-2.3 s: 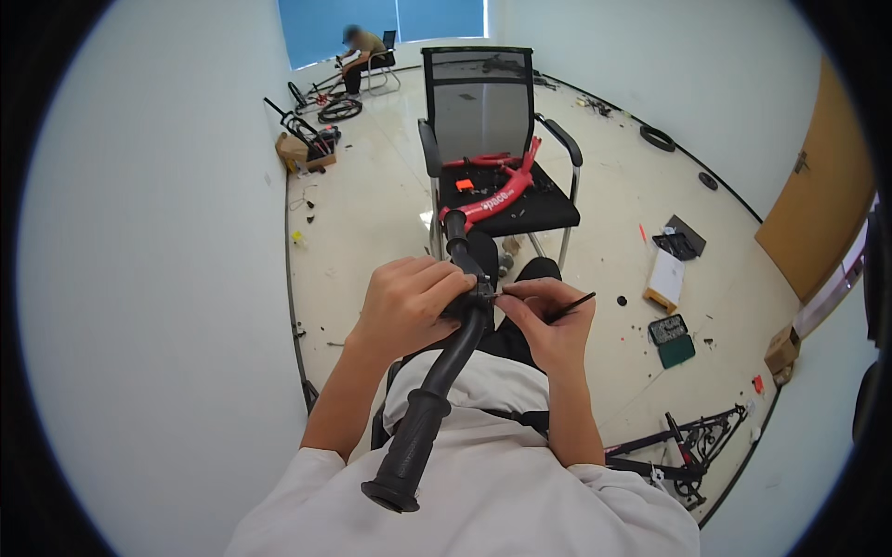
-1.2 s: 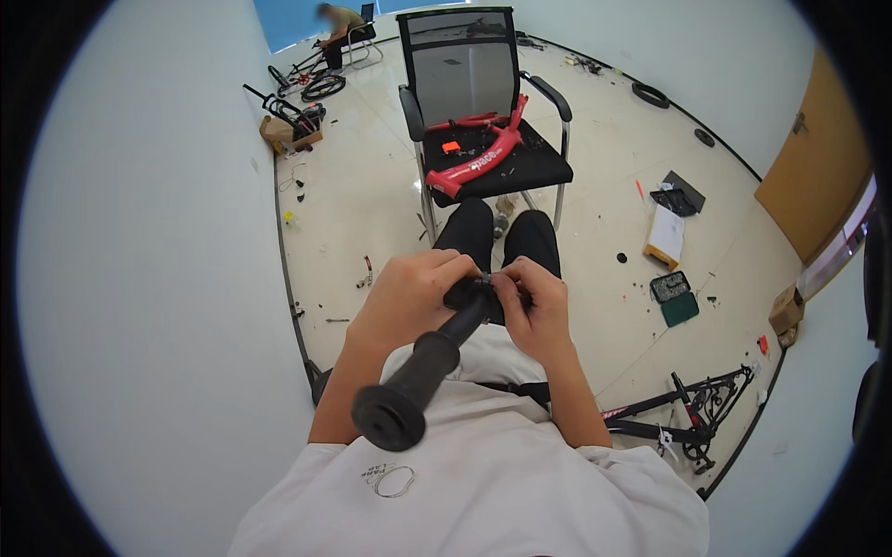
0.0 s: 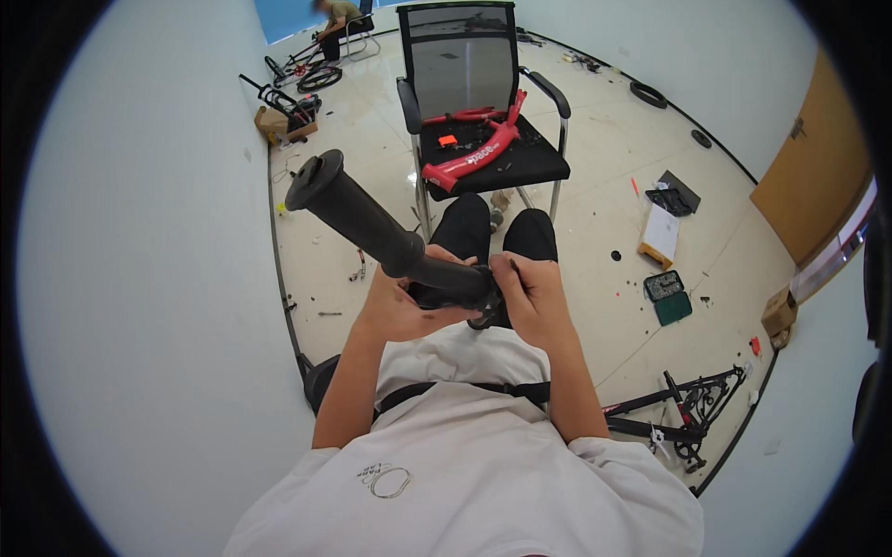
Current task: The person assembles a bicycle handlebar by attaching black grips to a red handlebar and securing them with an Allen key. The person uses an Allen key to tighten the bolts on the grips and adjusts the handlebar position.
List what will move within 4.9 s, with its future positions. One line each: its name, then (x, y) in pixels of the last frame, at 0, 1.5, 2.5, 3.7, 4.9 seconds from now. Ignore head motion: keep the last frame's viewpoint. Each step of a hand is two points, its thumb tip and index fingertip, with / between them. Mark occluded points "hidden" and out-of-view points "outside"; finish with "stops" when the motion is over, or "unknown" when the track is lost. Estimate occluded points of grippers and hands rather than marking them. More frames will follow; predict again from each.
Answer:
black handlebar with stem and grips: (481, 294) (473, 286) (464, 277) (472, 274) (477, 263)
left hand: (476, 321)/(467, 274) (458, 313)/(452, 269) (452, 304)/(445, 254) (463, 294)/(483, 251) (469, 282)/(488, 243)
right hand: (493, 266)/(495, 276) (516, 157)/(534, 205) (506, 259)/(514, 252) (509, 263)/(515, 255) (511, 252)/(512, 243)

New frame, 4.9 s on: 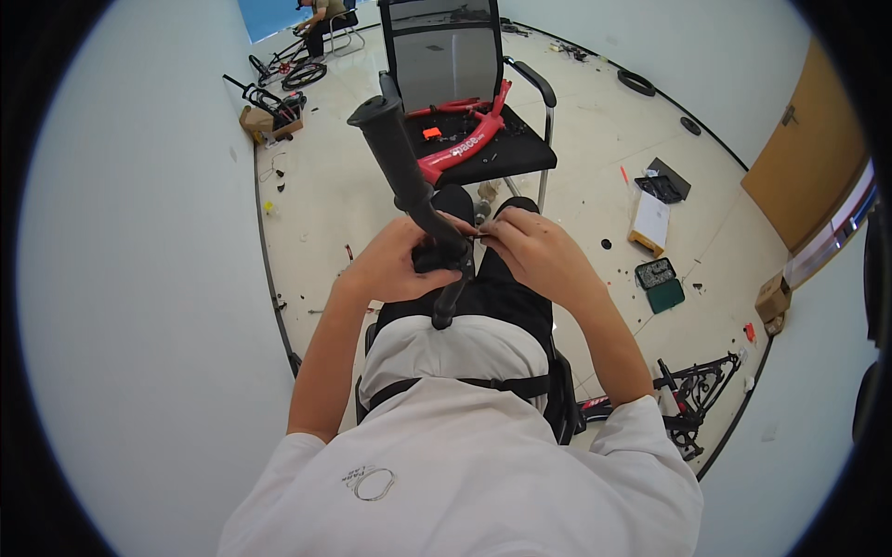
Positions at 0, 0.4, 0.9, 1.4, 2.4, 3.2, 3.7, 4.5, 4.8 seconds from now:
black handlebar with stem and grips: (460, 255) (458, 257) (460, 258) (463, 257) (436, 257) (446, 267) (446, 263) (434, 265) (364, 215)
black Allen key: (484, 237) (518, 229) (483, 241) (486, 239) (494, 242) (510, 245) (509, 243) (491, 240) (464, 215)
left hand: (452, 275)/(470, 235) (449, 282)/(464, 245) (452, 283)/(464, 249) (454, 282)/(475, 239) (426, 283)/(440, 242) (432, 293)/(453, 250) (434, 287)/(449, 245) (417, 287)/(430, 246) (344, 234)/(375, 182)
right hand: (495, 243)/(495, 233) (497, 245)/(492, 234) (492, 250)/(497, 241) (494, 246)/(500, 236) (531, 253)/(534, 223) (502, 245)/(501, 242) (491, 246)/(489, 239) (492, 255)/(486, 251) (469, 217)/(463, 214)

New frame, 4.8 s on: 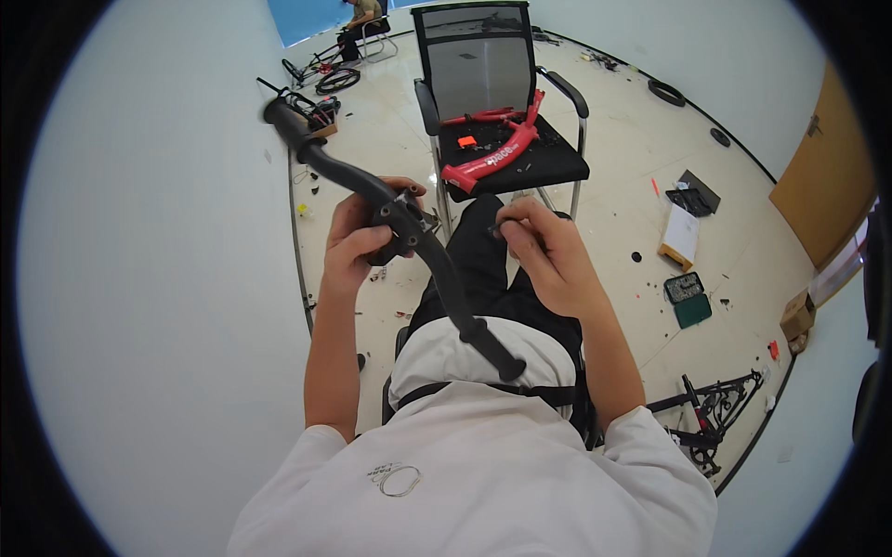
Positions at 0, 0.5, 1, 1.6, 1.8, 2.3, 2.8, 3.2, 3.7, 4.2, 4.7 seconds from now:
black handlebar with stem and grips: (403, 224) (431, 255) (444, 237) (465, 210) (456, 219) (453, 247) (477, 257) (444, 247) (465, 243) (467, 254) (442, 254)
black Allen key: (499, 227) (455, 225) (464, 213) (465, 240) (465, 249) (465, 271) (472, 199) (489, 250) (470, 260) (506, 219) (466, 296)
left hand: (383, 242)/(414, 193) (391, 263)/(443, 218) (438, 246)/(447, 199) (469, 230)/(452, 189) (459, 242)/(448, 198) (447, 254)/(456, 226) (485, 274)/(483, 245) (452, 254)/(446, 236) (475, 252)/(468, 236) (481, 267)/(469, 248) (455, 262)/(449, 249)
right hand: (504, 229)/(498, 227) (463, 230)/(457, 221) (482, 220)/(469, 207) (477, 195)/(475, 200) (476, 225)/(471, 216) (472, 320)/(464, 317) (469, 164)/(468, 155) (511, 281)/(516, 275) (441, 310)/(458, 304) (519, 176)/(524, 179) (472, 347)/(490, 340)

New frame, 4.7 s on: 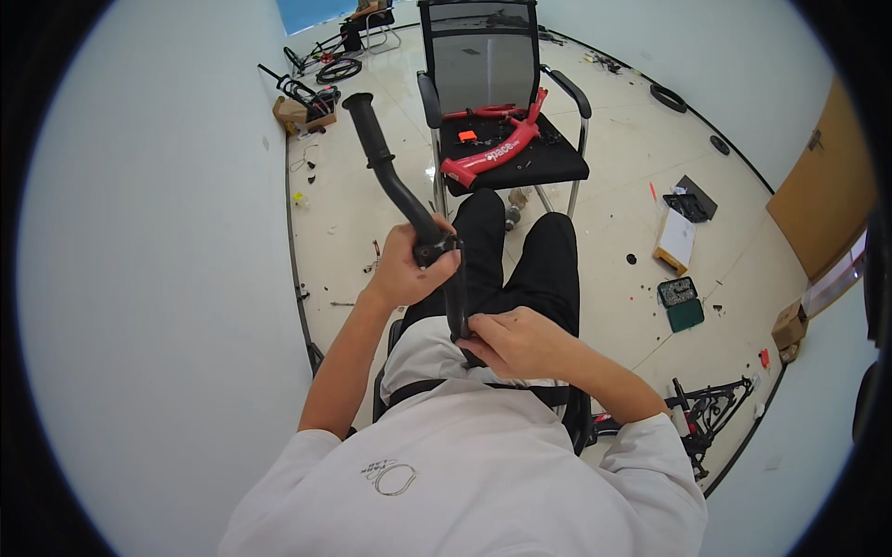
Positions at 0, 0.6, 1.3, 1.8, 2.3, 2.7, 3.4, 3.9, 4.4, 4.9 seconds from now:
black handlebar with stem and grips: (442, 246) (486, 247) (439, 246) (465, 247) (428, 247) (439, 247) (449, 253) (464, 235) (437, 249) (469, 264)
black Allen key: (464, 290) (500, 212) (458, 286) (489, 196) (462, 280) (452, 275) (499, 235) (489, 239) (479, 242) (473, 258)
left hand: (454, 255)/(449, 241) (502, 264)/(490, 239) (448, 254)/(447, 244) (482, 261)/(473, 237) (445, 258)/(441, 241) (423, 218)/(448, 232) (427, 220)/(456, 240) (454, 226)/(464, 221) (416, 224)/(440, 239) (457, 222)/(466, 225)
right hand: (468, 342)/(487, 334) (470, 162)/(475, 157) (453, 342)/(476, 333) (475, 143)/(488, 142) (473, 322)/(487, 319) (453, 330)/(472, 315) (527, 237)/(536, 241) (428, 295)/(446, 281) (503, 260)/(517, 266) (409, 224)/(420, 210)

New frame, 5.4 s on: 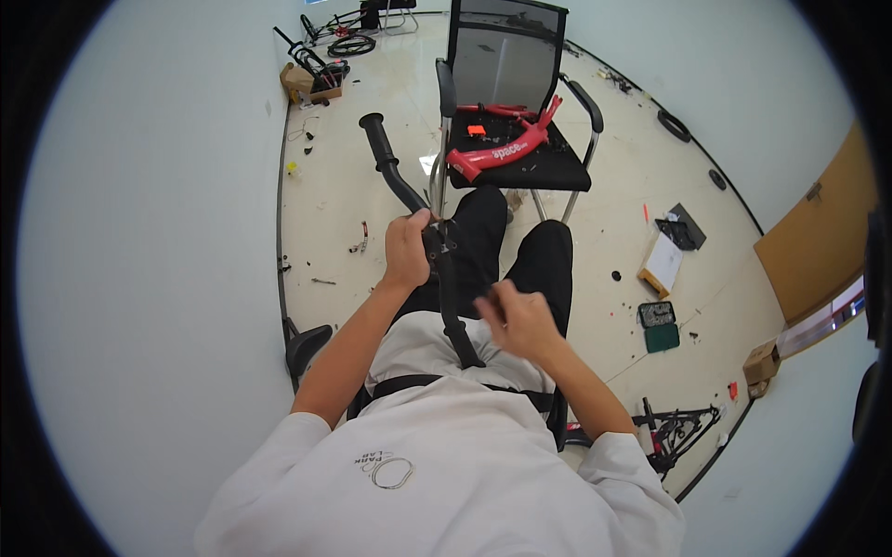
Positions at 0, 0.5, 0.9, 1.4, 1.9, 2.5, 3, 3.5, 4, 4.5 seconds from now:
black handlebar with stem and grips: (439, 240) (489, 243) (447, 237) (469, 240) (481, 233) (468, 226) (477, 232) (483, 230) (506, 236) (517, 251)
black Allen key: (470, 269) (492, 201) (490, 241) (486, 261) (471, 269) (453, 281) (478, 258) (486, 253) (518, 266) (522, 296)
left hand: (421, 217)/(437, 231) (484, 215)/(482, 221) (433, 211)/(445, 229) (460, 202)/(471, 231) (506, 228)/(486, 230) (465, 187)/(483, 222) (467, 193)/(472, 221) (473, 194)/(472, 218) (508, 208)/(483, 234) (524, 235)/(500, 247)
right hand: (477, 298)/(495, 300) (459, 146)/(478, 143) (505, 269)/(516, 276) (480, 311)/(502, 300) (447, 289)/(467, 264) (468, 266)/(479, 250) (446, 308)/(452, 294) (454, 293)/(459, 279) (517, 262)/(530, 243) (540, 241)/(529, 266)

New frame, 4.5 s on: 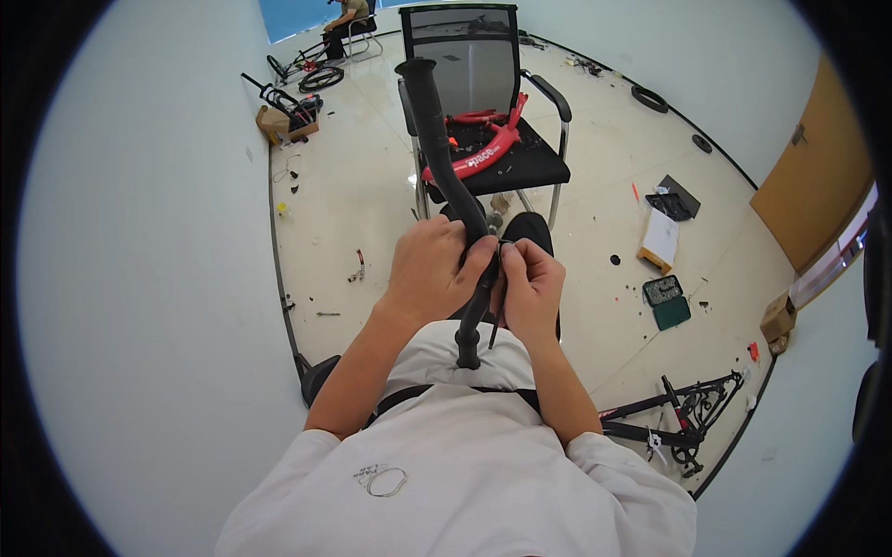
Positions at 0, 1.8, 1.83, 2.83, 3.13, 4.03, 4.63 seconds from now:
black handlebar with stem and grips: (485, 256) (426, 281) (427, 283) (447, 234) (397, 232) (424, 259) (423, 256)
black Allen key: (498, 299) hidden hidden (553, 270) (553, 205) (495, 251) (521, 153)
left hand: (487, 240)/(468, 255) (413, 272)/(450, 213) (416, 272)/(453, 212) (453, 223)/(467, 218) (398, 226)/(416, 220) (436, 248)/(442, 241) (435, 251)/(441, 248)
right hand: (506, 242)/(500, 268) (446, 308)/(444, 299) (444, 312)/(443, 304) (548, 275)/(543, 281) (545, 208)/(550, 212) (494, 252)/(495, 247) (502, 183)/(505, 184)

